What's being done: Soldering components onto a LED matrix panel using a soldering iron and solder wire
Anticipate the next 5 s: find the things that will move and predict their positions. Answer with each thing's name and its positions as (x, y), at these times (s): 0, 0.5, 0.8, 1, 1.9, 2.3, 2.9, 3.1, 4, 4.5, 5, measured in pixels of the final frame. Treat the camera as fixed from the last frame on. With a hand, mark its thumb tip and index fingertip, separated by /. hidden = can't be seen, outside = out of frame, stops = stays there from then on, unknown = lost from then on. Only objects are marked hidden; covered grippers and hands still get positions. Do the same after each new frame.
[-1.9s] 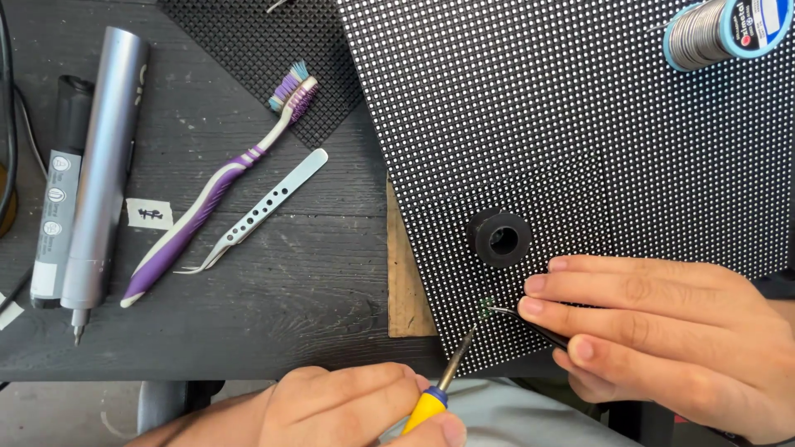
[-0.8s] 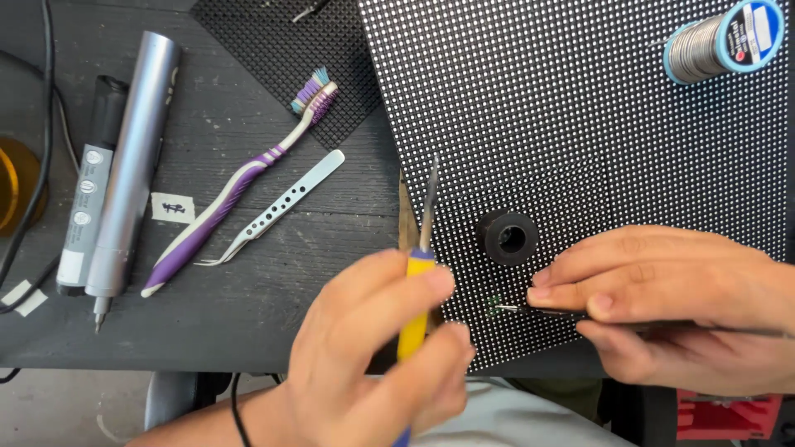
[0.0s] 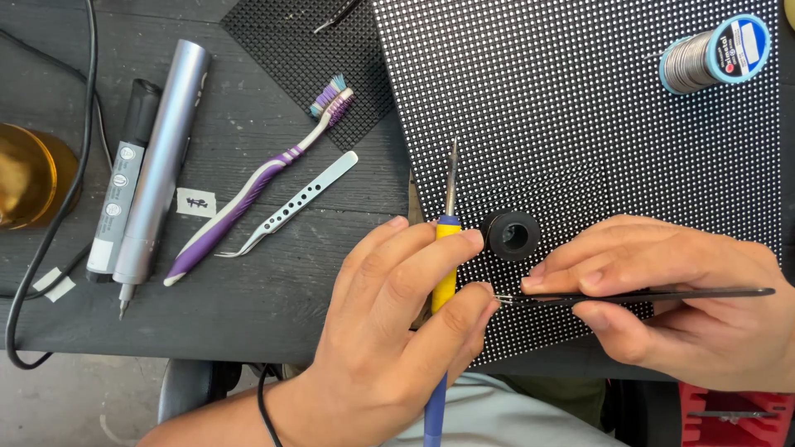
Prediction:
yellow and blue soldering iron: (445, 276) (442, 277) (427, 281) (431, 306) (442, 387) (444, 386) (446, 382) (445, 388) (443, 393) (449, 383) (445, 388)
black curved tweezers: (634, 297) (629, 294) (633, 294) (617, 331) (564, 335) stops
left hand: (486, 299)/(477, 294) (485, 301)/(473, 294) (472, 314)/(465, 302) (454, 357)/(439, 367) (451, 381)/(471, 389) (457, 380)/(473, 386) (446, 382)/(472, 384) (454, 384)/(467, 392) (436, 398)/(462, 399) (451, 391)/(478, 391) (458, 387)/(472, 396)
right hand: (582, 313)/(580, 281) (578, 310)/(580, 281) (581, 310)/(579, 280) (593, 330)/(556, 290) (567, 359)/(556, 318) (563, 362)/(566, 333) (560, 361)/(567, 335) (561, 361)/(568, 334) (561, 361)/(566, 333) (559, 360)/(563, 335) (565, 363)/(563, 336)

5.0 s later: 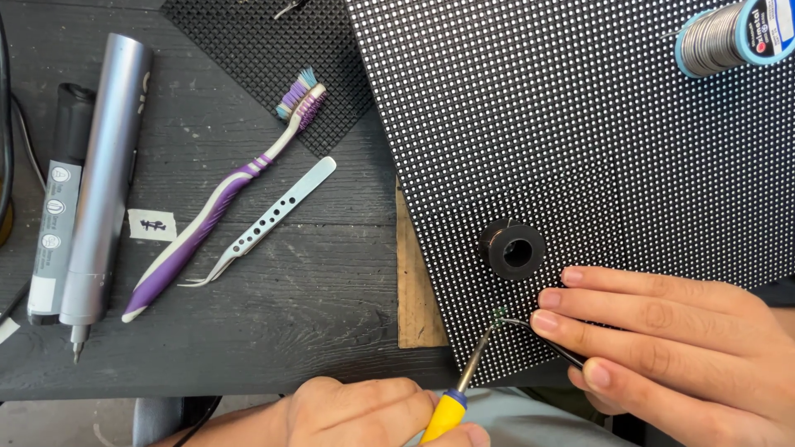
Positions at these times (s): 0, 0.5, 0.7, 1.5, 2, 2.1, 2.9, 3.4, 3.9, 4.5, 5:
yellow and blue soldering iron: (445, 417) (437, 420) (435, 419) (447, 420) (442, 416) (436, 415) (451, 408) (464, 405) (454, 404) stops
black curved tweezers: (580, 363) (640, 345) (587, 347) (562, 371) (547, 373) (544, 371) (538, 364) (538, 363) (539, 365) (535, 362) (533, 360)
left hand: (459, 414)/(476, 427) (430, 428)/(462, 431) (435, 426)/(461, 430) (424, 413)/(443, 411) (400, 414)/(397, 401) (397, 416)/(395, 404) (416, 404)/(433, 383) (501, 351)/(526, 319) (452, 371)/(475, 354) (449, 384)/(470, 371) (445, 384)/(464, 371)
right hand: (581, 391)/(580, 360) (623, 334)/(556, 304) (626, 385)/(587, 346) (575, 369)/(538, 326) (555, 368)/(526, 328) (552, 366)/(523, 327) (547, 358)/(519, 320) (548, 356)/(520, 318) (550, 359)/(522, 321) (545, 361)/(516, 322) (544, 357)/(511, 319)

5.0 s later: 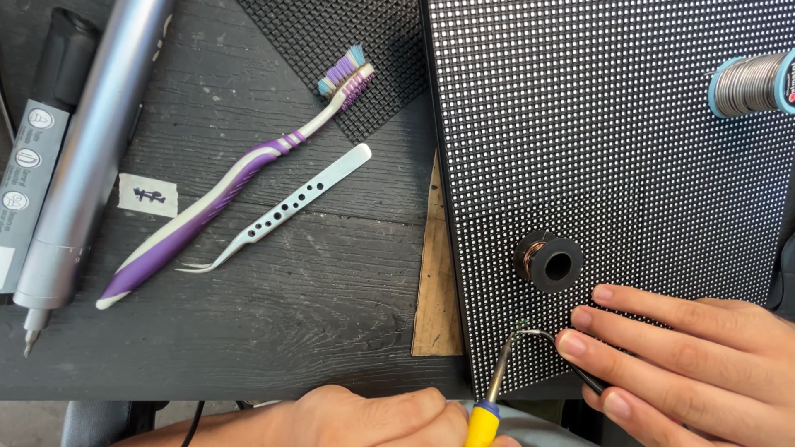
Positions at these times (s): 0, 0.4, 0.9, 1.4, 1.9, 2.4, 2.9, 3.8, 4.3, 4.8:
yellow and blue soldering iron: (482, 426) (484, 425) (485, 424) (484, 425) (487, 423) (485, 423) (485, 424) (480, 430) (479, 430) (471, 439)
black curved tweezers: (596, 384) (598, 384) (598, 384) (599, 385) (599, 384) (597, 380) (597, 381) (601, 383) (602, 384) (632, 360)
left hand: (480, 401)/(492, 388) (458, 421)/(463, 415) (461, 437)/(487, 412) (470, 442)/(494, 417) (477, 437)/(473, 420) (475, 426)/(478, 412) (474, 434)/(480, 418) (441, 428)/(442, 417) (431, 435)/(429, 419) outside/(477, 440)
right hand: (608, 381)/(573, 340) (609, 387)/(579, 345) (612, 388)/(577, 343) (610, 391)/(576, 349) (608, 398)/(589, 365) (612, 384)/(571, 339) (610, 383)/(572, 339) (604, 393)/(584, 361) (598, 399)/(594, 374) (616, 372)/(579, 315)

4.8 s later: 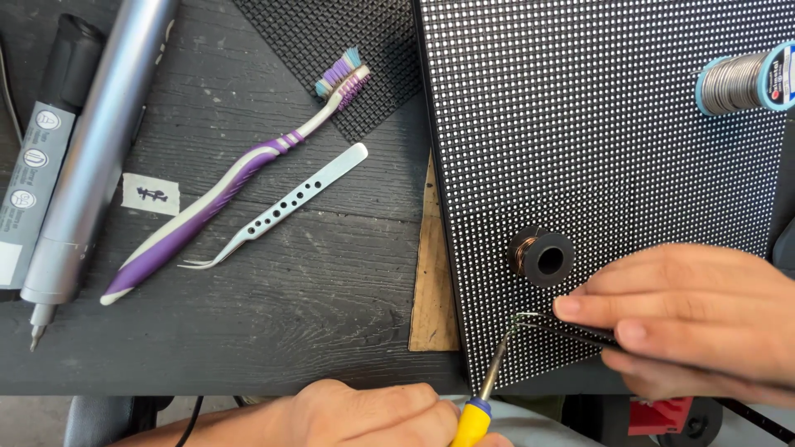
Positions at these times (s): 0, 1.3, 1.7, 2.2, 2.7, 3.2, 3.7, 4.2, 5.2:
yellow and blue soldering iron: (471, 425) (487, 423) (498, 418) (496, 416) (492, 416) (490, 417) outside outside (510, 411)
black curved tweezers: (627, 348) (661, 314) (662, 314) (660, 314) (656, 314) (663, 313) (693, 234) (676, 181) (676, 181)
blue spool of solder wire: (748, 81) (748, 81) (748, 81) (748, 81) (748, 81) (748, 81) (748, 81) (742, 78) (641, 430)
left hand: (450, 436)/(477, 426) (505, 415)/(500, 422) (497, 420)/(528, 418) (501, 415)/(528, 418) (495, 415)/(529, 428) (497, 430)/(524, 432) outside outside outside
right hand: (612, 360)/(575, 305) (613, 326)/(623, 293) (617, 325)/(625, 296) (615, 329)/(630, 297) (616, 327)/(632, 297) (626, 336)/(644, 296) (713, 254)/(723, 211) outside outside

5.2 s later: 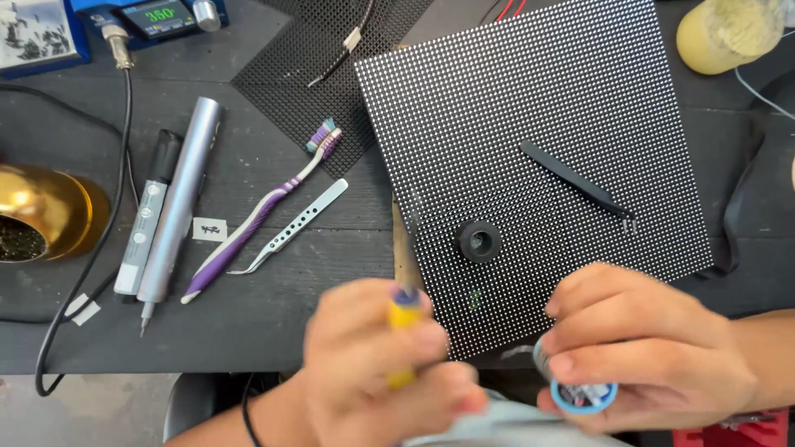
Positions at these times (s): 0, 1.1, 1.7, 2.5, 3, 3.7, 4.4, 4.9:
yellow and blue soldering iron: (404, 325) (398, 308) (402, 301) stops
blue spool of solder wire: (575, 379) (532, 337) (534, 336) stops
left hand: (461, 386)/(465, 381) (359, 334)/(365, 327) (367, 327)/(370, 319) (367, 326)/(370, 317) (368, 324)/(373, 315) (370, 324)/(377, 315) (373, 326)/(376, 318) (374, 328)/(373, 321)
right hand: (554, 402)/(555, 360) (522, 325)/(521, 300) (534, 328)/(520, 300) stops

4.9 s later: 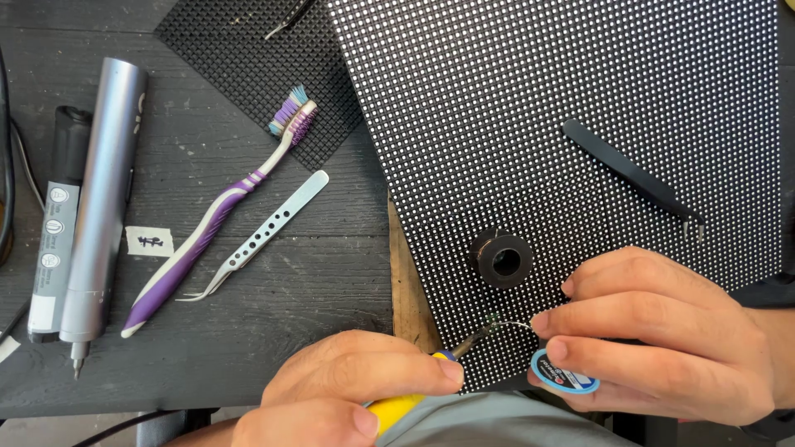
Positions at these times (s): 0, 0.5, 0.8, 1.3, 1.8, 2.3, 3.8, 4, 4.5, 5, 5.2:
yellow and blue soldering iron: (406, 397) (406, 398) (406, 400) (405, 401) (405, 402) (404, 405) (403, 408) (403, 409) (400, 410) (394, 414) (388, 419)
left hand: (356, 444)/(355, 432) outside/(353, 435) outside/(351, 433) outside/(349, 437) outside/(353, 435) outside/(352, 440) outside/(349, 442) outside/(346, 444) outside/(346, 443) outside outside
right hand: (567, 386)/(557, 349) (564, 383)/(556, 348) (563, 383)/(557, 349) (560, 379)/(555, 349) (556, 378)/(553, 348) (555, 381)/(556, 347) stops

